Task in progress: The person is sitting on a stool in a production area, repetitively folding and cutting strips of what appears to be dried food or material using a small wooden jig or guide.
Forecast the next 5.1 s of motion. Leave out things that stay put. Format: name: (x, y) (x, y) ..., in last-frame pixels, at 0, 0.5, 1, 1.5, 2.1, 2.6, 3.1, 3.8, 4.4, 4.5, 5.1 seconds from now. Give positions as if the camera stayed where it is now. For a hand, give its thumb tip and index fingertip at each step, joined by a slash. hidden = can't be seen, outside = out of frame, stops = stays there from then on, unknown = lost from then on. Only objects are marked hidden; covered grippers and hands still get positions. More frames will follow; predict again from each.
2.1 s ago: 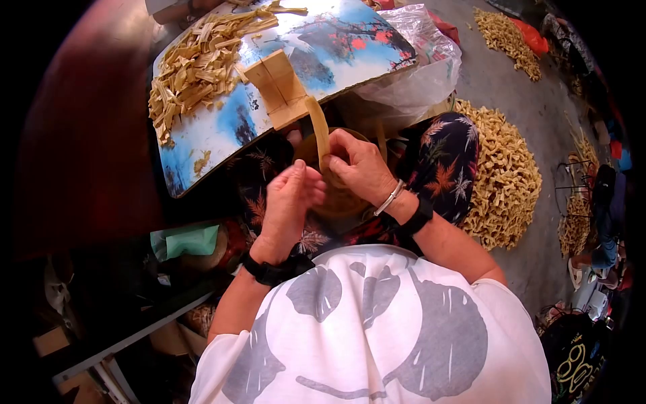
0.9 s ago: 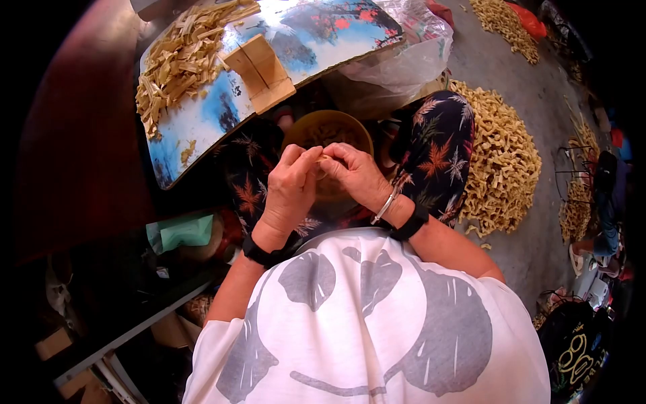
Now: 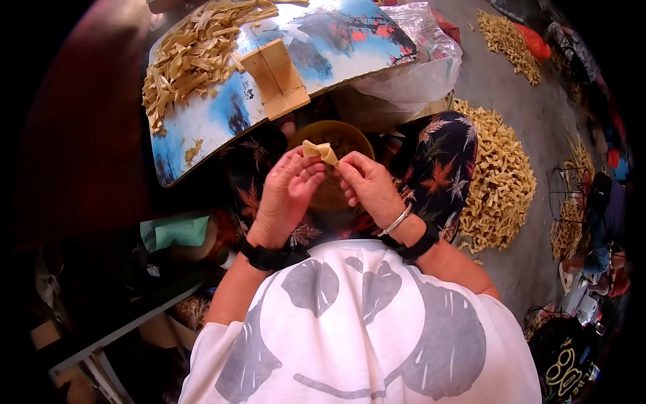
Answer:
long pale yellow tofu-skin strip: (322, 153) (326, 160) (340, 168) (320, 155) (264, 66) (283, 128) (304, 144) (337, 170) (371, 173) (366, 168) (347, 148)
left hand: (300, 153)/(310, 147) (322, 166)/(326, 157) (330, 174)/(328, 177) (307, 165)/(311, 174) (253, 72)/(256, 78) (285, 136)/(291, 127) unknown
right hand: (341, 166)/(337, 175) (335, 169)/(336, 169) (337, 152)/(338, 157) (323, 142)/(326, 148) (286, 57)/(292, 55) (321, 132)/(321, 126) unknown

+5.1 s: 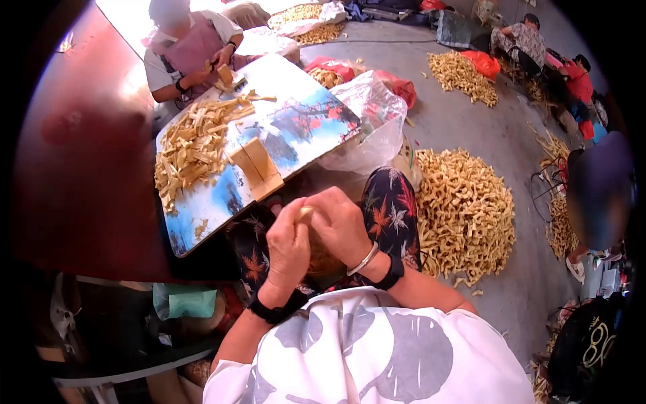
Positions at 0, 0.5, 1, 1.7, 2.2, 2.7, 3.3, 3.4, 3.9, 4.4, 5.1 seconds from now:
long pale yellow tofu-skin strip: (305, 212) (314, 211) (298, 214) (291, 216) (265, 183) (250, 160) (288, 211) (290, 223) (308, 245) (314, 219) (389, 224)
left hand: (299, 220)/(302, 200) (303, 211)/(306, 211) (294, 217)/(295, 210) (290, 231)/(293, 233) (256, 197)/(257, 197) (241, 166)/(245, 169) (281, 219)/(284, 217) (281, 232)/(287, 234) (296, 253)/(304, 239) (301, 222)/(307, 221) (290, 207)/(299, 176)
right hand: (313, 212)/(312, 204) (321, 217)/(316, 211) (312, 225)/(316, 217) (288, 218)/(289, 220) (270, 167)/(272, 175) (263, 157)/(267, 153) (286, 209)/(285, 207) (292, 217)/(289, 216) (308, 236)/(304, 237) (312, 210)/(315, 211) (292, 183)/(291, 188)

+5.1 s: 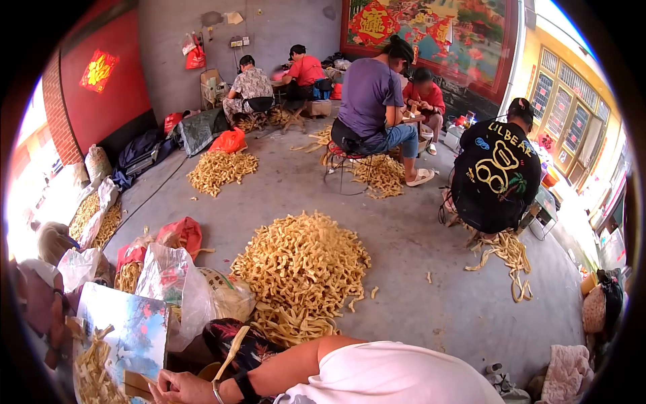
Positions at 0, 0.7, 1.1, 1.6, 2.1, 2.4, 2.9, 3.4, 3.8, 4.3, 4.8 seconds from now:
long pale yellow tofu-skin strip: (228, 359) (226, 355) (209, 371) outside outside outside outside outside (135, 386) (147, 401) outside
left hand: outside/(152, 384) outside/(172, 403) outside outside outside outside outside outside (134, 392)/(138, 394) (150, 403)/(149, 398) outside
right hand: (160, 387)/(164, 389) outside outside outside outside outside outside (163, 394)/(169, 398) (134, 376)/(136, 373) (165, 394)/(162, 385) outside

